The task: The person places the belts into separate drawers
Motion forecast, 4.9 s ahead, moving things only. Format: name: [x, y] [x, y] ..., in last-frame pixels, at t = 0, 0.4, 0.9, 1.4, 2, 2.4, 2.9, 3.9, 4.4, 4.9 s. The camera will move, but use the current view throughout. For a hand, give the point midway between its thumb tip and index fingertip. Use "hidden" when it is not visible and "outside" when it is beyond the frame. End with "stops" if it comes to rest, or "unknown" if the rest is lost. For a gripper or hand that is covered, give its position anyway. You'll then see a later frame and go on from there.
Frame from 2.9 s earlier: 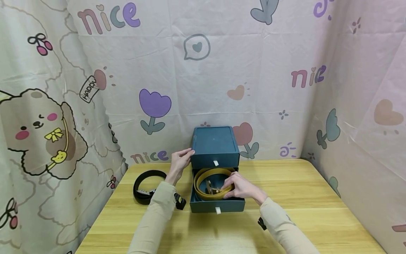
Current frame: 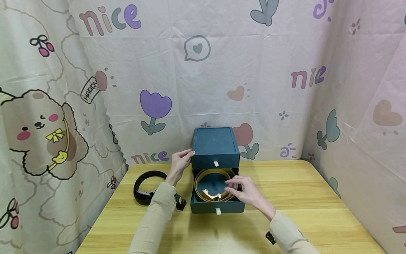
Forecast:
right hand: [221, 190] [222, 189] [222, 196] [219, 205] [215, 215] [213, 217] [213, 218] [213, 214] [212, 212] [212, 208]

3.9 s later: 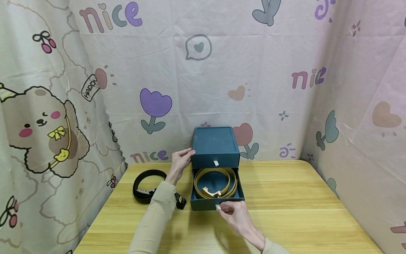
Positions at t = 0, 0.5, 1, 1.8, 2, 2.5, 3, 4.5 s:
teal middle drawer with white tab: [218, 198] [217, 196] [217, 194] [217, 191] [216, 189] [216, 187] [216, 185] [216, 179]
right hand: [214, 213] [213, 210] [212, 206] [212, 201] [213, 199] [212, 196] [212, 194] [211, 186]

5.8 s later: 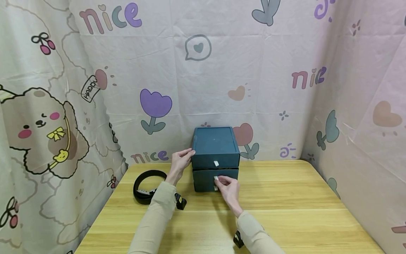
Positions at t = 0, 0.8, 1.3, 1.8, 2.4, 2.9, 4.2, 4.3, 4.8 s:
right hand: [211, 181] [211, 179] [211, 179] [211, 178] [211, 178] [211, 178] [229, 151] [232, 148] [232, 145]

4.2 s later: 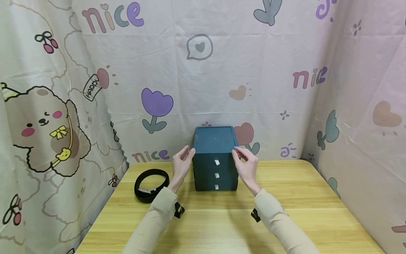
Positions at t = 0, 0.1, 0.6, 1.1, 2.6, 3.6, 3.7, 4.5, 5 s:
left hand: [186, 148] [186, 148] [187, 156] [193, 171] [212, 190] stops

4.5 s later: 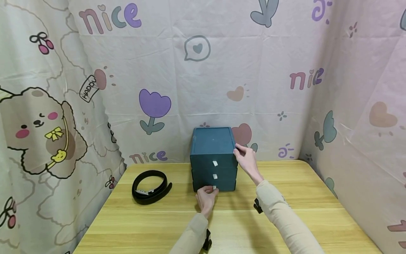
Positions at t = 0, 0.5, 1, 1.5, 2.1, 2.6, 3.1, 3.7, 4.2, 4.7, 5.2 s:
left hand: [213, 191] [213, 191] [212, 191] [212, 192] [212, 195] [213, 196] [212, 198] [213, 200] [213, 201] [213, 204] [213, 206]

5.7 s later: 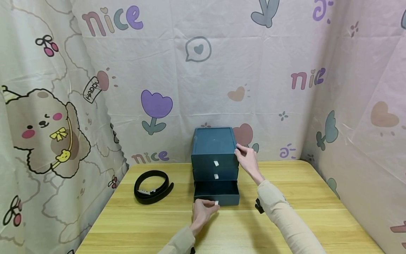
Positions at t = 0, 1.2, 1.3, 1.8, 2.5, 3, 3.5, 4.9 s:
left hand: [214, 208] [215, 213] [215, 213] [214, 215] [215, 219] stops

